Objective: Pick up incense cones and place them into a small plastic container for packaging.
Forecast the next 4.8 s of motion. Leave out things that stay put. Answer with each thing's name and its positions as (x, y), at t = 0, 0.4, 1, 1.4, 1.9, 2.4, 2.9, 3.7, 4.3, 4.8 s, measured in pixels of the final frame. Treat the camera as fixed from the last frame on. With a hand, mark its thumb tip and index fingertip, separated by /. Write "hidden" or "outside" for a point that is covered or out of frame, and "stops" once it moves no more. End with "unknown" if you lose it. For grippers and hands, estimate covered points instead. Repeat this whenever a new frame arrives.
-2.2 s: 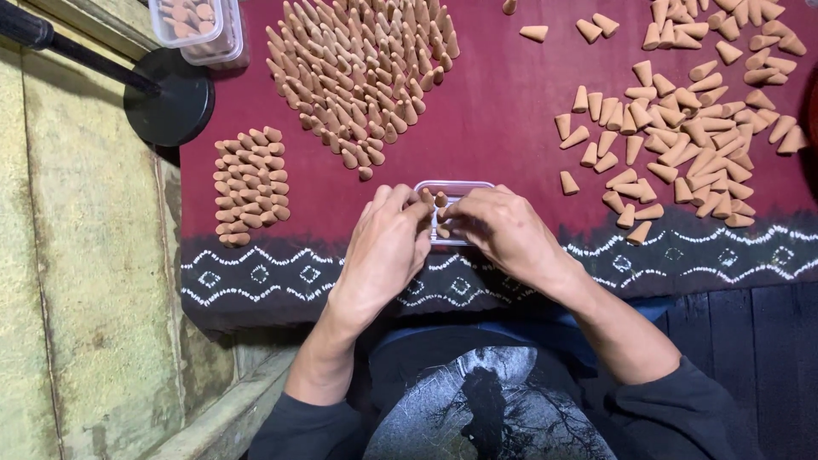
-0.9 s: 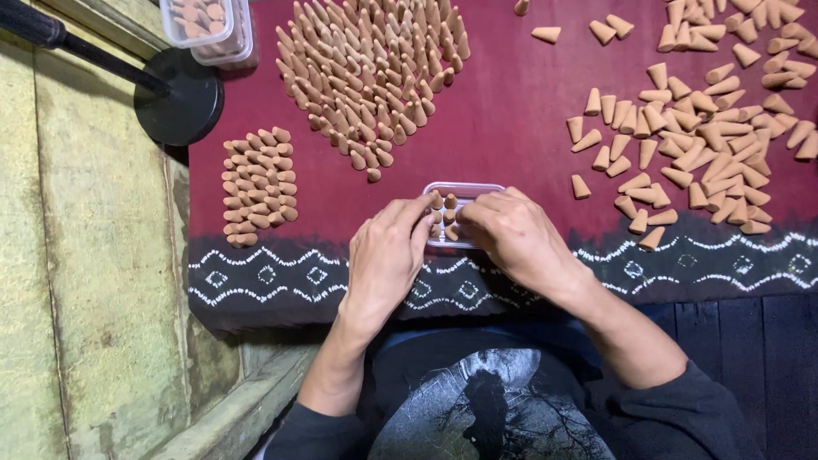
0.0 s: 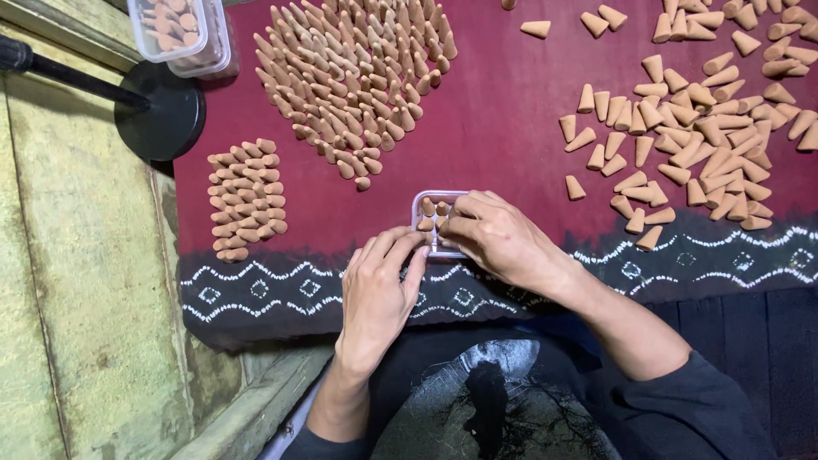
left hand: (425, 248)/(426, 240) (427, 253)/(426, 240) (431, 297)/(411, 263) (435, 264)/(410, 235) (433, 257)/(413, 239) (430, 252)/(406, 234) (439, 250)/(416, 232) (436, 252)/(413, 233) (436, 255)/(415, 236) (538, 264)/(523, 255)
right hand: (443, 239)/(445, 236) (449, 241)/(458, 235) (452, 255)/(445, 260) (437, 251)/(442, 252) (441, 241)/(441, 243) (468, 230)/(466, 231) (425, 233)/(429, 227) (433, 224)/(433, 223) (433, 227)/(434, 222) (588, 212)/(595, 204)

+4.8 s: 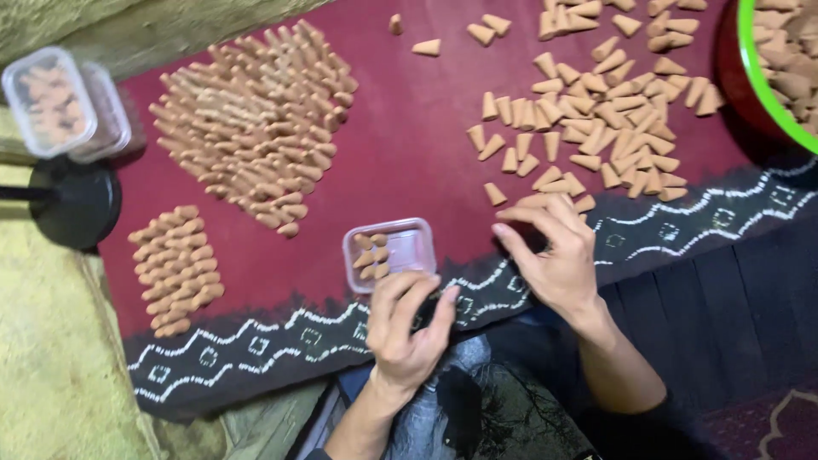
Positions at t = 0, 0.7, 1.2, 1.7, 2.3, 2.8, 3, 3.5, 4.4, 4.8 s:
tan incense cone: hidden hidden (646, 174) (659, 144) (662, 146) (667, 144) (659, 145) (471, 217) (387, 237) (386, 241)
tan incense cone: hidden hidden hidden hidden hidden (623, 123) (630, 133) (414, 246) (384, 257) (388, 258)
left hand: (452, 286)/(435, 281) (537, 149)/(536, 124) (547, 102)/(553, 86) (592, 139)/(629, 107) (594, 127)/(603, 109) (640, 125)/(642, 108) (652, 135)/(654, 116) (415, 253)/(413, 240) (386, 265)/(383, 256) (393, 271)/(383, 252)
right hand: (497, 222)/(502, 212) (553, 154)/(560, 143) (554, 157)/(562, 142) (659, 146)/(674, 133) (677, 150)/(690, 143) (681, 144)/(697, 138) (669, 145)/(685, 145) (474, 218)/(477, 216) (388, 243)/(379, 237) (397, 244)/(388, 235)

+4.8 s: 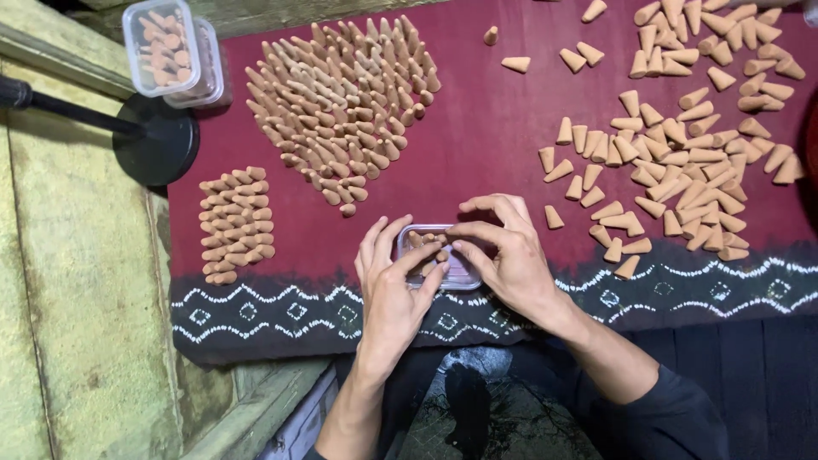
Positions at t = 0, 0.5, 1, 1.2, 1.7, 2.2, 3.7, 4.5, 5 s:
tan incense cone: hidden hidden hidden hidden hidden hidden (699, 206) (489, 257) (458, 246)
left hand: (446, 267)/(441, 247) (428, 256)/(426, 236) (419, 260)/(414, 231) (419, 262)/(411, 233) (564, 257)/(557, 240) (696, 195)/(695, 177) (695, 182)/(697, 160) (435, 296)/(446, 285) (445, 286)/(450, 279)
right hand: (456, 243)/(449, 233) (456, 262)/(453, 251) (441, 255)/(441, 252) (443, 257)/(442, 252) (613, 235)/(630, 215) (688, 201)/(709, 183) (717, 201)/(732, 197) (509, 266)/(496, 251) (464, 254)/(462, 251)

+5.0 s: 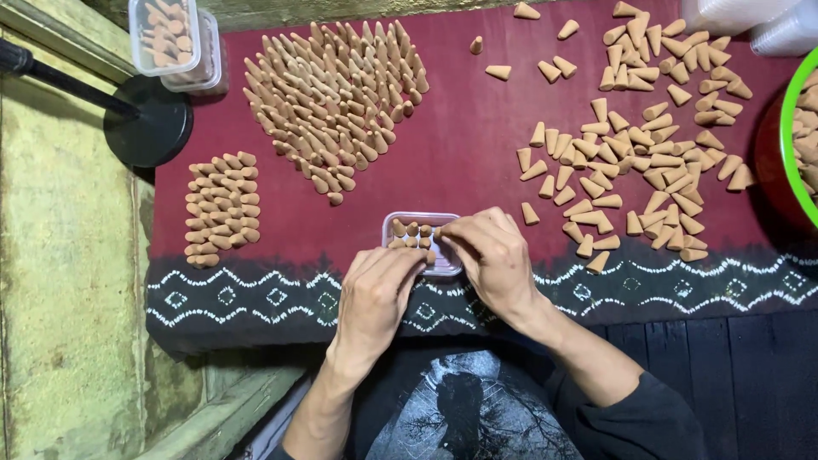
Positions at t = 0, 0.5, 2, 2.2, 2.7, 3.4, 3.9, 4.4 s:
tan incense cone: hidden hidden hidden hidden (640, 214) (638, 225) (661, 225) (687, 197)
left hand: (424, 261)/(429, 254) (424, 253)/(433, 240) (504, 289)/(494, 293) (593, 308)/(580, 294) (587, 223)/(601, 196) (578, 219)/(598, 203) (580, 219)/(596, 212) (606, 226)/(610, 205)
right hand: (444, 235)/(442, 232) (441, 229)/(438, 227) (522, 246)/(525, 238) (579, 250)/(582, 245) (633, 228)/(652, 221) (629, 229)/(641, 229) (652, 217)/(664, 217) (688, 204)/(699, 197)

